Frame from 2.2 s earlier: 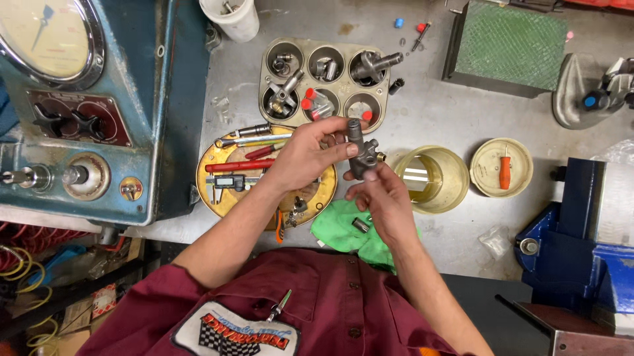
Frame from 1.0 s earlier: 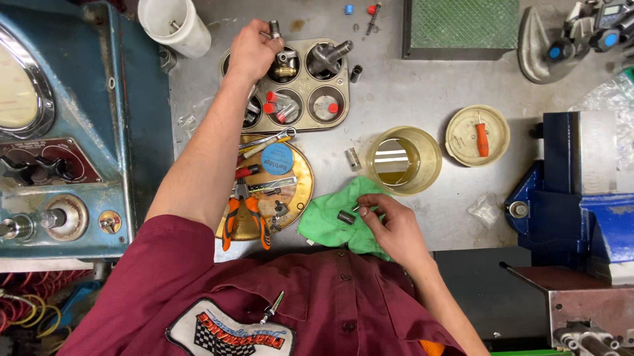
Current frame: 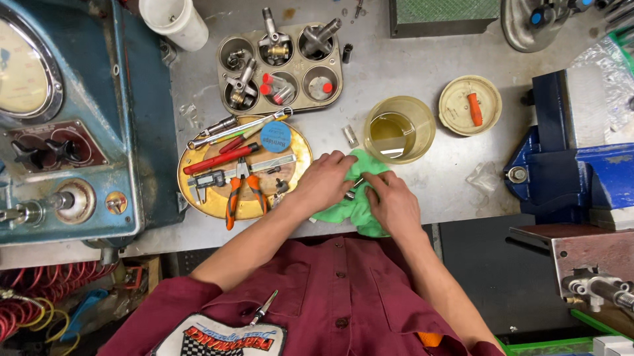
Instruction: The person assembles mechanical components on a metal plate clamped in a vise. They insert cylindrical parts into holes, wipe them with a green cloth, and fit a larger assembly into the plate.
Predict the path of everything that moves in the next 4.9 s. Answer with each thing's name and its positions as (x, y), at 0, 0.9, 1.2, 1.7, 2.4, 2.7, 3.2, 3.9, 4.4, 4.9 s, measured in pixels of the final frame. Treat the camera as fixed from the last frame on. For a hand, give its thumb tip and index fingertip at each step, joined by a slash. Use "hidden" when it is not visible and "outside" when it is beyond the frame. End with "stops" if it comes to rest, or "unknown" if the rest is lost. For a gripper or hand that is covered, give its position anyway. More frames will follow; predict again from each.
small silver injector nozzle: (359, 182) hidden hidden (367, 171) (367, 182) (393, 129) (382, 125) (400, 126) (460, 158) outside
green cloth: (357, 195) (364, 200) (362, 196) (361, 197) (362, 201) (366, 194) (364, 193) (373, 200) stops
left hand: (351, 182)/(353, 162) (358, 174)/(368, 168) (344, 177)/(356, 168) (351, 166)/(354, 161) (354, 171)/(361, 167) (349, 163)/(355, 151) (342, 170)/(348, 160) (384, 131)/(386, 123) (447, 156)/(449, 151) outside
right hand: (369, 192)/(366, 177) (373, 180)/(372, 174) (371, 182)/(368, 175) (364, 178)/(366, 167) (367, 188)/(370, 179) (396, 136)/(403, 133) (384, 131)/(388, 129) (400, 133)/(398, 122) (466, 162)/(463, 158) outside

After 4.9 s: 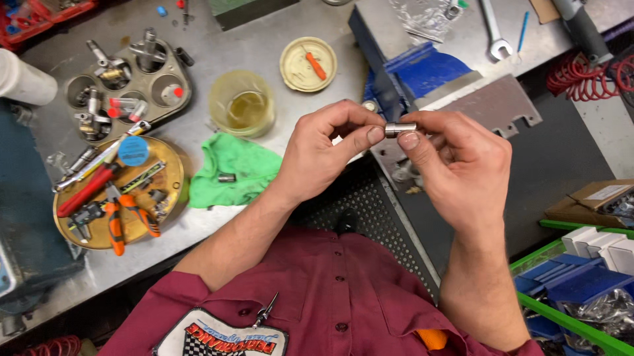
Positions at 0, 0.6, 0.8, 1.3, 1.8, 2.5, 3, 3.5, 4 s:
small silver injector nozzle: (399, 130) (458, 155) (453, 157) (442, 167) (436, 167) (439, 169) (441, 168) stops
dark cylindrical nozzle nut: (227, 178) (227, 178) (227, 178) (227, 178) (227, 178) (227, 181) (259, 154) (453, 157) (436, 164)
left hand: (379, 132)/(380, 127) (437, 180)/(436, 159) (435, 180)/(433, 159) (436, 178)/(431, 162) (369, 185)/(369, 175) (221, 191)/(221, 174) (271, 168)/(256, 152) (457, 176)/(449, 143) (439, 176)/(434, 151)
right hand: (401, 132)/(404, 120) (461, 157)/(452, 140) (456, 160)/(449, 141) (443, 171)/(438, 151) (430, 170)/(433, 158) (430, 177)/(439, 161) (431, 172)/(436, 161) (442, 167)/(441, 154) (469, 170)/(470, 141)

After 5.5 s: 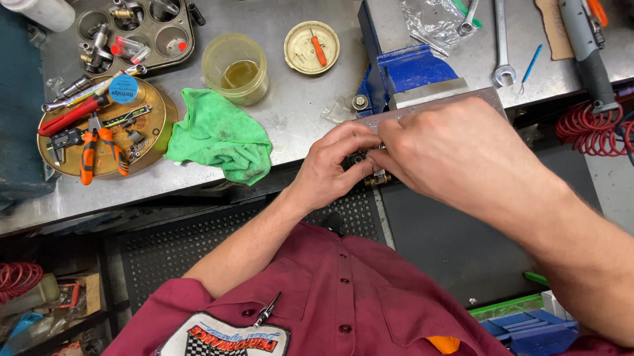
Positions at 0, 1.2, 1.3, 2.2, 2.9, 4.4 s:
dark cylindrical nozzle nut: (381, 146) (390, 147) (391, 147) hidden (394, 144) (396, 149)
right hand: (371, 156)/(411, 145) (394, 161)/(386, 139) (362, 164)/(404, 140) (380, 159)/(389, 144) (375, 167)/(391, 136) (377, 156)/(378, 134)

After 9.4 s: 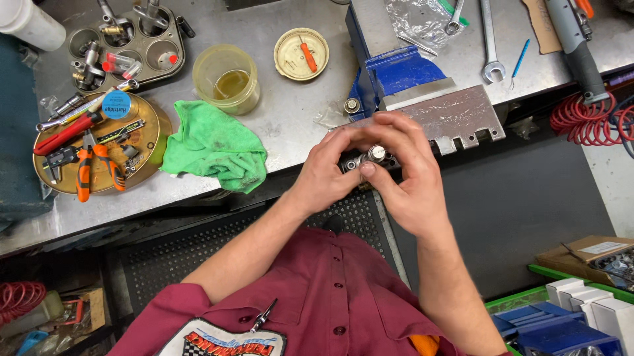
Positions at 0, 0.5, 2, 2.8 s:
dark cylindrical nozzle nut: (374, 155) (378, 154) (376, 157) (358, 156)
green cloth: (214, 146) (214, 146) (214, 146) (200, 143)
left hand: (376, 163)/(372, 142) (373, 162)/(378, 147) (379, 163)/(374, 153) (243, 152)/(237, 138)
right hand: (360, 159)/(368, 134) (356, 153)/(376, 141) (358, 156)/(372, 141) (347, 245)/(339, 232)

